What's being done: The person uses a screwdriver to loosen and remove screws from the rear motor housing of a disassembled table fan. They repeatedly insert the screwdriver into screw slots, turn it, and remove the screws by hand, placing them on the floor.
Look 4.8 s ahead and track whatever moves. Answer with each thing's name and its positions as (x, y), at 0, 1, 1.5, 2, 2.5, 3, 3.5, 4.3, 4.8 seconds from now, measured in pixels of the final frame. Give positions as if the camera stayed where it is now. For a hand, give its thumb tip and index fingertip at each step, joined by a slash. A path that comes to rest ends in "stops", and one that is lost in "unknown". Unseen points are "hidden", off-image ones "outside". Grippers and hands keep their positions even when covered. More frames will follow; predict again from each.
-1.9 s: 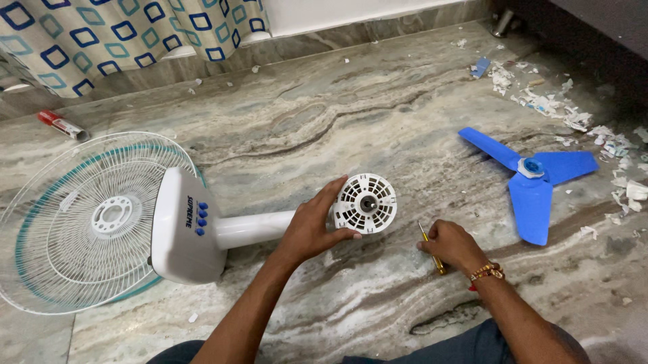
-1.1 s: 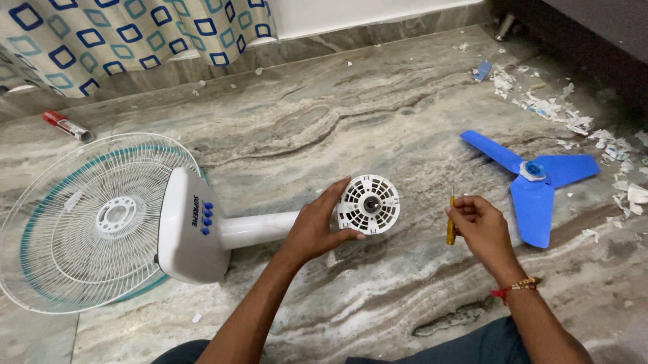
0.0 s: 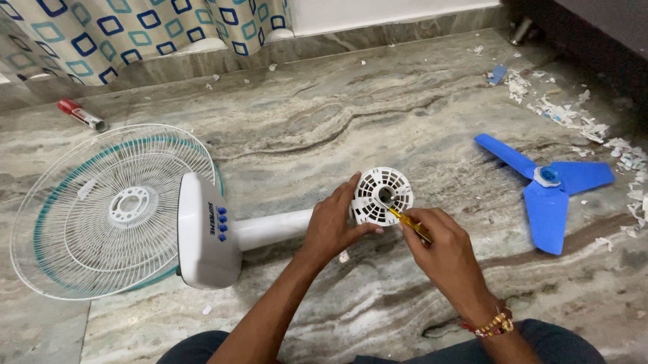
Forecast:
yellow-handled screwdriver: (407, 221) (388, 212) (387, 214) (386, 214) (388, 213) (390, 211) (392, 210) (392, 216) hidden
right hand: (406, 227)/(409, 213) (392, 221)/(389, 208) (391, 226)/(391, 213) (390, 224)/(387, 211) (382, 199)/(378, 192) (388, 209)/(379, 206) (392, 214)/(400, 210) (386, 217)/(394, 215) (378, 213)/(384, 212)

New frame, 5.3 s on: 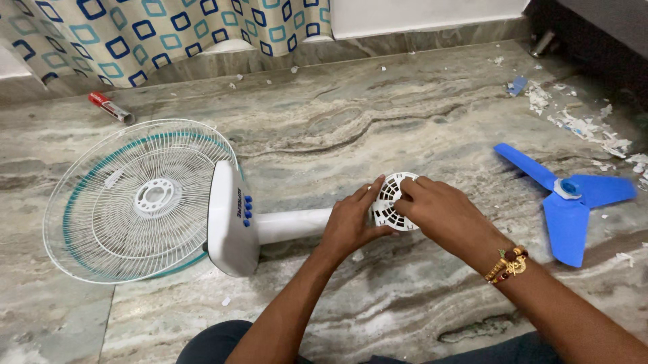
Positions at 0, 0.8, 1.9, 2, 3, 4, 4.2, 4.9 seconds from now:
right hand: (414, 216)/(404, 211) (418, 218)/(412, 201) (410, 217)/(420, 212) (410, 217)/(419, 212) (408, 214)/(413, 206) (427, 215)/(407, 204) (431, 212)/(409, 205) (410, 216)/(415, 207)

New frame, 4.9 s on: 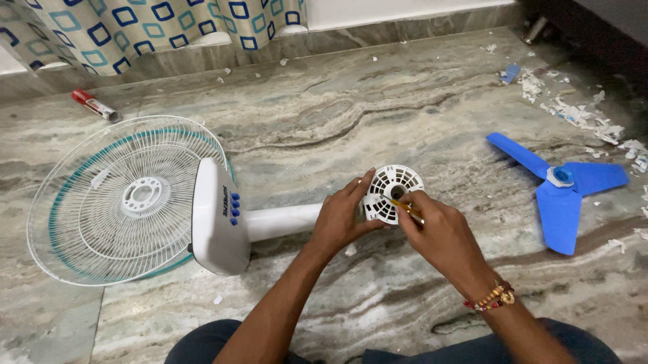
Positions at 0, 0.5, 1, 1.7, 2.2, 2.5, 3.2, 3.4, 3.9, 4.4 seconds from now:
right hand: (400, 210)/(405, 201) (397, 212)/(402, 206) (393, 209)/(402, 206) (406, 207)/(394, 202) (419, 213)/(402, 204) (406, 224)/(405, 208) (400, 215)/(405, 204) (400, 214)/(405, 204) (393, 210)/(393, 206) (388, 206)/(382, 203)

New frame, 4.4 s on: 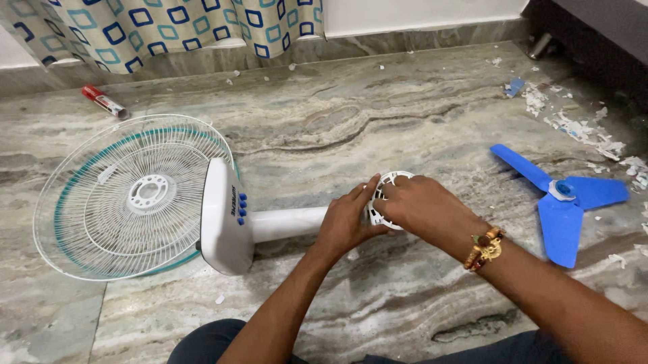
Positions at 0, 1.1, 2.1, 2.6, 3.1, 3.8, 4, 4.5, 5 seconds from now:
yellow-handled screwdriver: hidden (421, 221) (412, 221) (410, 210) (405, 209) (418, 209) (422, 209) (432, 209) (447, 220)
right hand: (394, 213)/(388, 209) (419, 228)/(423, 212) (409, 228)/(413, 218) (414, 223)/(413, 210) (410, 224)/(408, 209) (396, 210)/(392, 207) (407, 211)/(402, 208) (432, 218)/(435, 204) (438, 228)/(447, 213)

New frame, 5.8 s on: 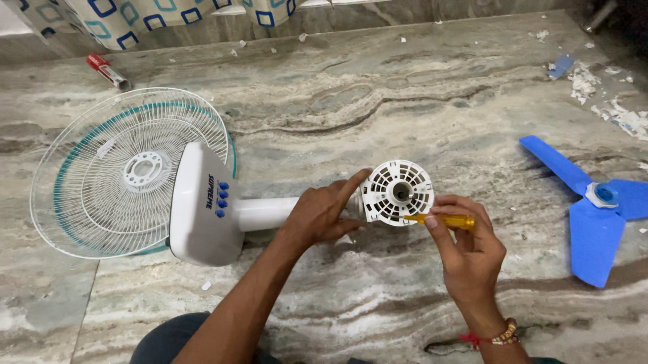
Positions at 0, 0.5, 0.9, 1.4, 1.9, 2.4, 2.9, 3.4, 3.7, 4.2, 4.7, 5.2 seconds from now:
yellow-handled screwdriver: (433, 219) (422, 215) (418, 215) (416, 230) (432, 225) (434, 211) (432, 222) (431, 218) (432, 212) (439, 209) (435, 208) (431, 208)
left hand: (362, 229)/(366, 168) (355, 218)/(368, 170) (352, 206)/(366, 167) (380, 226)/(370, 171) (373, 226)/(372, 171) (373, 230)/(381, 176) (364, 229)/(368, 182) (359, 228)/(366, 181) (359, 227)/(364, 180) (360, 227)/(366, 181) (348, 222)/(344, 195) (350, 223)/(344, 196)
right hand: (432, 221)/(435, 210) (411, 216)/(411, 208) (404, 218)/(408, 211) (403, 232)/(410, 219) (417, 226)/(424, 217) (445, 206)/(440, 192) (439, 209)/(426, 205) (440, 204)/(425, 199) (443, 200)/(427, 190) (451, 197)/(431, 189) (447, 199)/(428, 195) (440, 199)/(424, 195)

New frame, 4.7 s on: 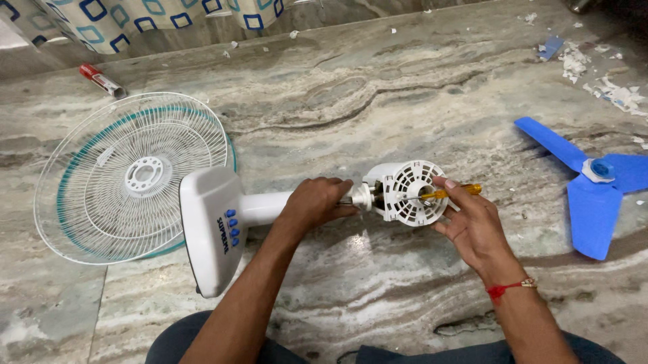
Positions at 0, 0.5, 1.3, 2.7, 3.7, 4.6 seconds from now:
yellow-handled screwdriver: (439, 194) (436, 194) (435, 191) (429, 202) (428, 201) (421, 195)
left hand: (355, 215)/(349, 188) (357, 215)/(348, 189) (364, 217)/(357, 167) (389, 222)/(378, 165) stops
right hand: (451, 185)/(432, 182) (445, 185)/(428, 183) (446, 184)/(430, 183) (432, 209)/(442, 191) (428, 206)/(443, 192) (416, 202)/(420, 190)

